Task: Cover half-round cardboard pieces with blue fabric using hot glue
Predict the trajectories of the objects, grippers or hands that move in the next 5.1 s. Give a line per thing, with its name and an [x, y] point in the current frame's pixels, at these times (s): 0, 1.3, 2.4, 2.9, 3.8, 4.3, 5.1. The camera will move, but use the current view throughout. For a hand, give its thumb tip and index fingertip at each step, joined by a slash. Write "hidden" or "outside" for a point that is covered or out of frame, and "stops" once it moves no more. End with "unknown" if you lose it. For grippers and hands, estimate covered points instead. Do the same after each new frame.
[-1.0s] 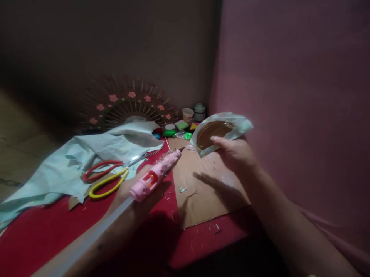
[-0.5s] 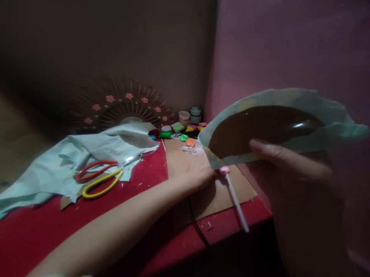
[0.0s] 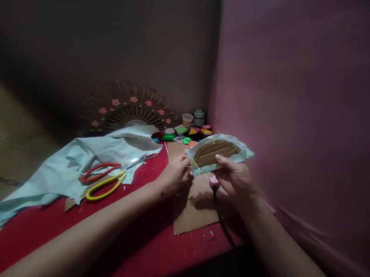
half-round cardboard piece with blue fabric: [219, 152] [198, 158] [186, 166] [187, 167] [190, 167] [191, 166] [178, 158]
left hand: [192, 164]/[194, 167] [169, 162]/[170, 159] [171, 160]/[168, 168] [170, 165]/[171, 171] [173, 166]/[170, 169] [179, 171]/[173, 167] [163, 159]/[163, 160]
right hand: [214, 155]/[214, 146] [194, 160]/[198, 146] [183, 170]/[182, 156] [182, 172]/[182, 157] [188, 170]/[187, 156] [188, 170]/[187, 154] [176, 162]/[173, 149]

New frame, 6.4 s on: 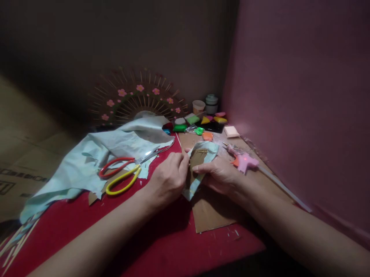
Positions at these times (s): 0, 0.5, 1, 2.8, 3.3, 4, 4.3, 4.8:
half-round cardboard piece with blue fabric: [199, 165] [195, 166] [195, 167] [197, 163] [197, 162] [196, 171] [196, 172] [200, 177]
left hand: [187, 166]/[190, 157] [179, 153]/[179, 157] [188, 157]/[188, 166] unknown
right hand: [192, 172]/[189, 152] [195, 169]/[187, 148] [196, 172]/[186, 148] [198, 155]/[201, 156] [198, 155]/[201, 155] [193, 162]/[196, 164] [193, 163]/[194, 163] [192, 165]/[195, 162]

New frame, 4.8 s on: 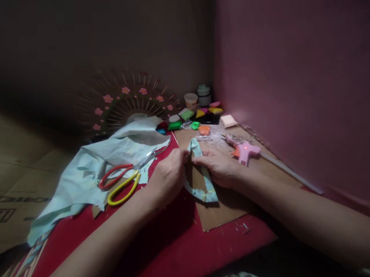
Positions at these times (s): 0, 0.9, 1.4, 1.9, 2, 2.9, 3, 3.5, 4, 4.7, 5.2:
half-round cardboard piece with blue fabric: [199, 175] [198, 175] [196, 183] [200, 189] [200, 188] [199, 191] [199, 191] [197, 187] stops
left hand: [183, 160]/[189, 157] [192, 165]/[181, 163] [189, 150]/[189, 157] [189, 165]/[194, 161] [190, 166]/[195, 161] [197, 161]/[192, 167] [199, 162]/[192, 167] [189, 160]/[184, 161] [188, 161]/[186, 156] [187, 161]/[180, 165] [186, 163]/[179, 167]
right hand: [190, 163]/[191, 160] [189, 164]/[191, 162] [187, 174]/[183, 173] [191, 177]/[181, 171] [190, 176]/[181, 171] [189, 180]/[187, 184] [190, 180]/[189, 183] [187, 174]/[189, 175] [187, 173]/[185, 174] [186, 171]/[188, 173] [188, 173]/[191, 176]

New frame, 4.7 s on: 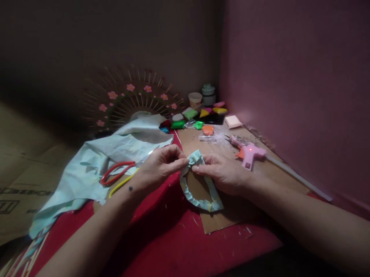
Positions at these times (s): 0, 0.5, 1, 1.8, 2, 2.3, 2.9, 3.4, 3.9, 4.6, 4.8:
half-round cardboard piece with blue fabric: [199, 185] [201, 187] [202, 186] [205, 186] [205, 187] [205, 188] [206, 183] [202, 185] [204, 187] stops
left hand: [190, 160]/[183, 164] [189, 163]/[183, 167] [193, 162]/[187, 155] [191, 158]/[193, 160] [187, 158]/[191, 163] [194, 166]/[198, 161] [193, 168]/[203, 162] [193, 156]/[192, 158] [191, 159]/[192, 162] [188, 159]/[189, 164] [194, 165]/[195, 170]
right hand: [190, 171]/[191, 173] [191, 172]/[195, 176] [191, 172]/[192, 175] [190, 170]/[195, 176] [190, 172]/[197, 177] [191, 174]/[196, 178] [193, 171]/[194, 170] [187, 173]/[191, 172] [193, 174]/[195, 176] [194, 176]/[195, 178] [197, 177]/[196, 178]

